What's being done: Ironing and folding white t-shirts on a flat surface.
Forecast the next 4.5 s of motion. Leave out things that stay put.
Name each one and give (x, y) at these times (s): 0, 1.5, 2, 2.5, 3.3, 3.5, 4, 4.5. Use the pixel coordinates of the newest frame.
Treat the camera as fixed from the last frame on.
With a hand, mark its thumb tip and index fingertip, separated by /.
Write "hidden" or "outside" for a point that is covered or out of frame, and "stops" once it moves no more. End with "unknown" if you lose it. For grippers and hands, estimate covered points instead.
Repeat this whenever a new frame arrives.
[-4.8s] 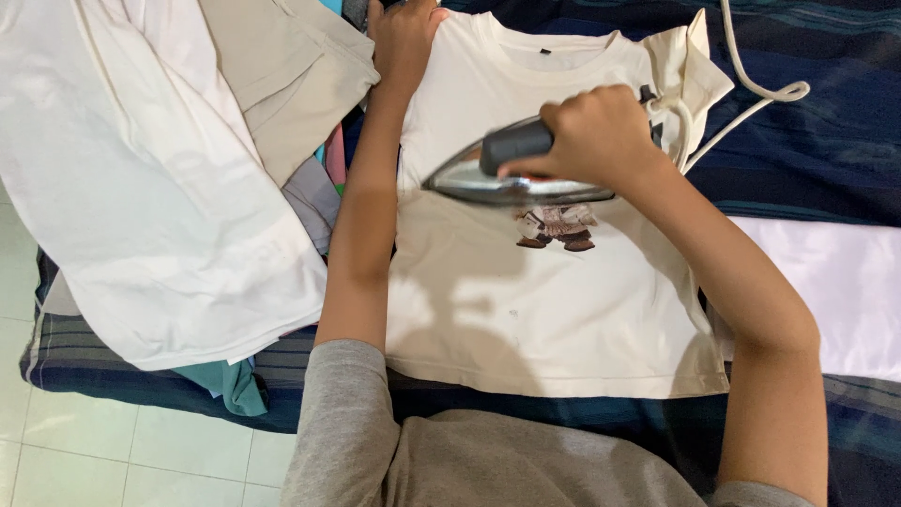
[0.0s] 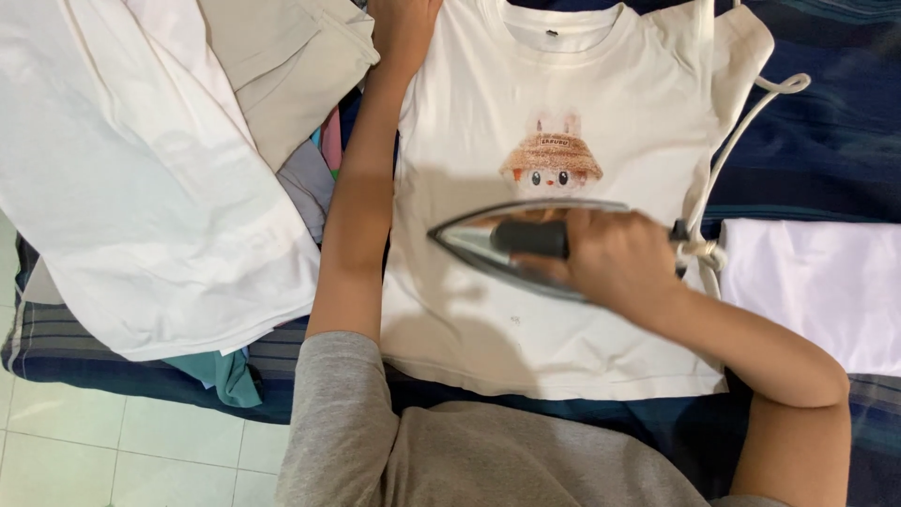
clothes iron with dark handle: (546, 246) (544, 234) (577, 278) (607, 180) (604, 182) (597, 202) (598, 113) (564, 101)
white t-shirt with cartoon print: (552, 190) (552, 190) (552, 190) (552, 190) (549, 210) (545, 223) (551, 197) (552, 196)
right hand: (519, 267)/(586, 244) (528, 240)/(587, 216) (566, 300)/(617, 263) (601, 173)/(673, 156) (595, 177)/(664, 156) (591, 200)/(659, 179) (590, 97)/(662, 82) (560, 95)/(627, 62)

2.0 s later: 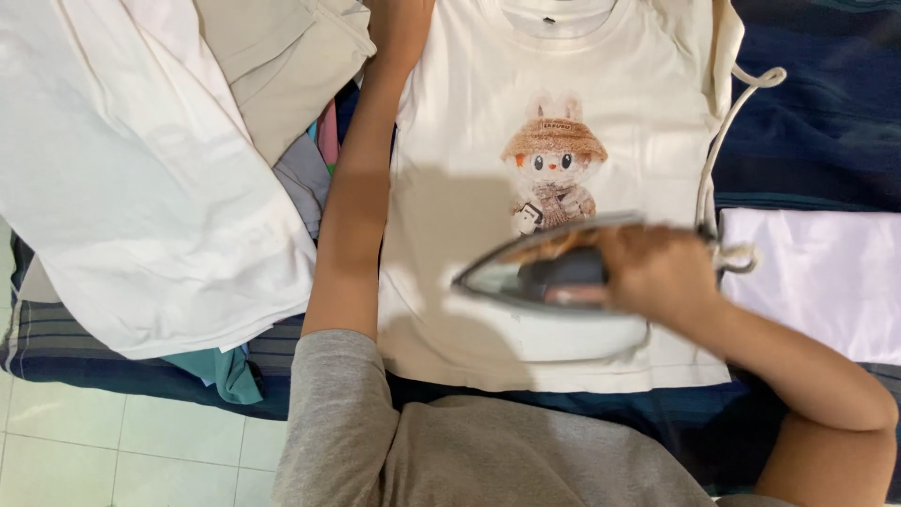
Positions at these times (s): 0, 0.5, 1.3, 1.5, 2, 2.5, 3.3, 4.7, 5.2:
clothes iron with dark handle: (570, 272) (598, 172) (596, 174) (589, 194) (588, 105) (554, 93) (567, 76) (557, 96) (555, 101)
white t-shirt with cartoon print: (552, 186) (552, 186) (539, 204) (535, 217) (542, 190) (543, 189) (543, 196) stops
right hand: (559, 294)/(609, 256) (592, 166)/(663, 147) (586, 169)/(655, 147) (582, 192)/(650, 170) (580, 88)/(652, 73) (549, 87)/(616, 52) (557, 56)/(624, 32) (541, 87)/(608, 47) (546, 91)/(610, 53)

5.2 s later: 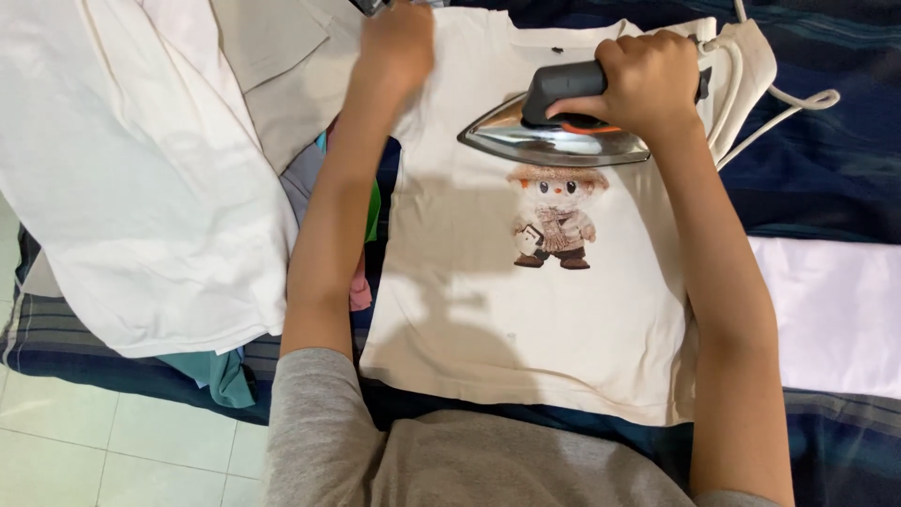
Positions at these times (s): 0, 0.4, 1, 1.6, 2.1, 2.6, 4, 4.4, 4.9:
clothes iron with dark handle: (566, 120) (561, 93) (548, 75) (555, 83) (597, 95) (615, 116) (607, 130) (614, 126) (646, 114)
left hand: (427, 43)/(419, 33) (407, 65)/(386, 13) (399, 31)/(399, 9) (379, 10)/(382, 20) outside/(384, 4) unknown
right hand: (557, 110)/(622, 76) (544, 82)/(609, 57) (529, 45)/(592, 23) (544, 65)/(605, 47) (591, 91)/(650, 66) (618, 109)/(680, 80) (612, 129)/(674, 94) (616, 123)/(675, 86) (645, 104)/(707, 63)

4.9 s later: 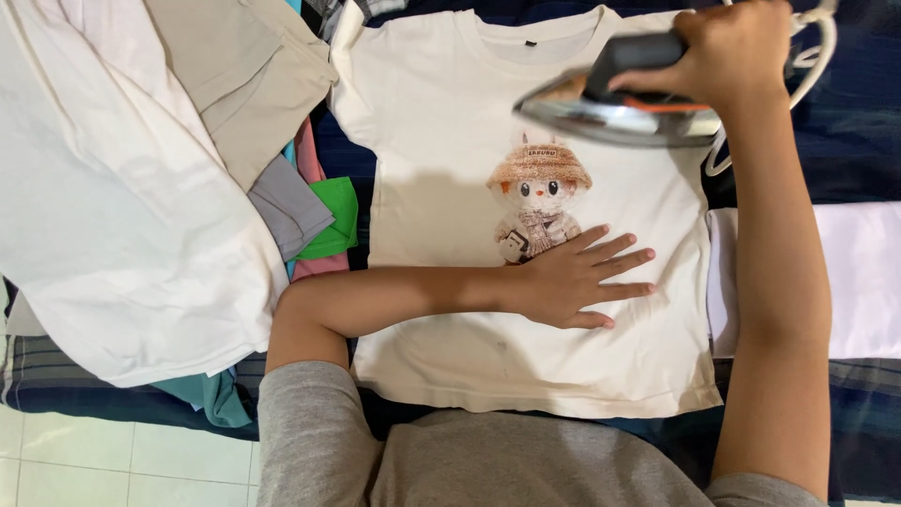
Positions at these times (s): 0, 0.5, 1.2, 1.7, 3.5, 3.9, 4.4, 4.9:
clothes iron with dark handle: (626, 96) (632, 96) (646, 77) (662, 68) (659, 82) (660, 76) (643, 76) (638, 78)
right hand: (624, 86)/(684, 38) (636, 83)/(693, 40) (655, 53)/(710, 23) (670, 30)/(721, 14) (675, 60)/(726, 25) (670, 55)/(720, 20) (644, 45)/(700, 31) (638, 49)/(693, 31)

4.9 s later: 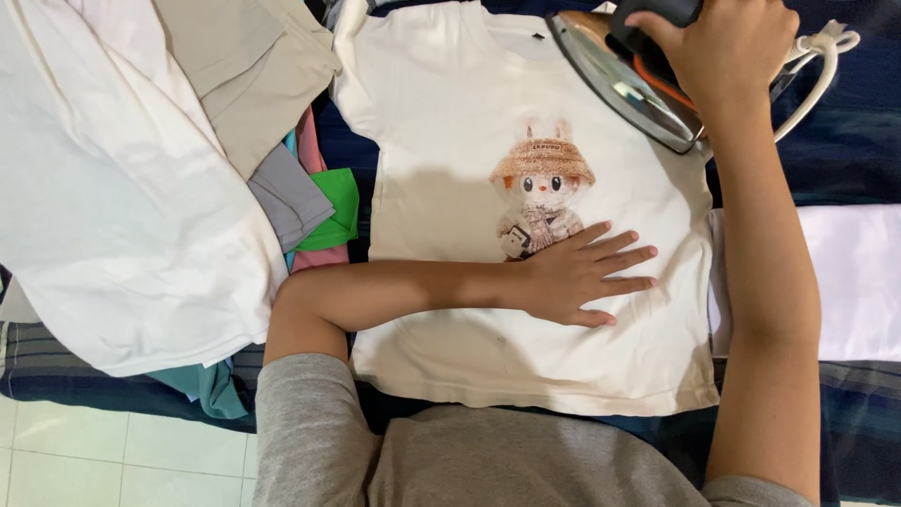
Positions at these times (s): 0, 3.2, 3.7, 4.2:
clothes iron with dark handle: (645, 70) (747, 70) (770, 80) (802, 96)
left hand: (611, 321)/(655, 281) (505, 12)/(520, 35) (509, 2)/(522, 42) (539, 60)/(529, 27)
right hand: (645, 40)/(702, 22) (871, 39)/(876, 47) unknown

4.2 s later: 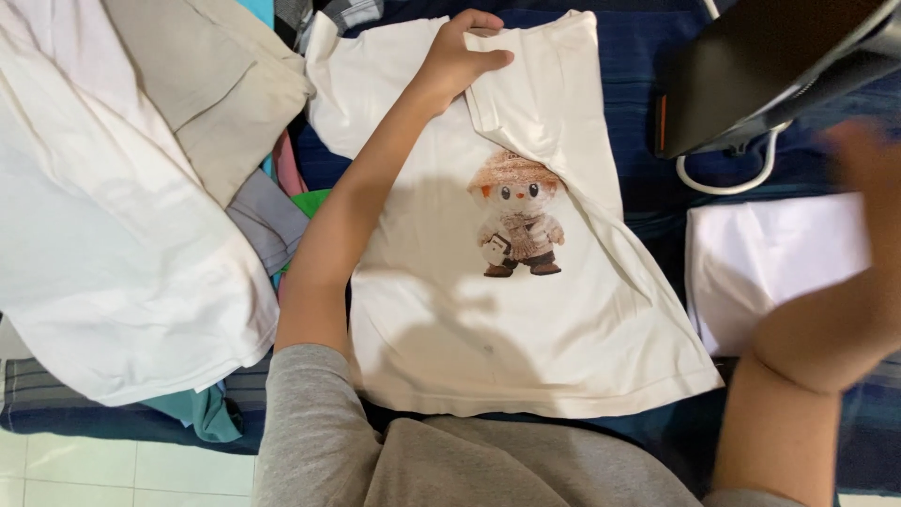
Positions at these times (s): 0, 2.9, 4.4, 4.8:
white t-shirt with cartoon print: (515, 221) (505, 222) (493, 213) (490, 219)
left hand: (510, 57)/(499, 25) (536, 37)/(510, 23) (601, 305)/(621, 271) (611, 301)/(663, 229)

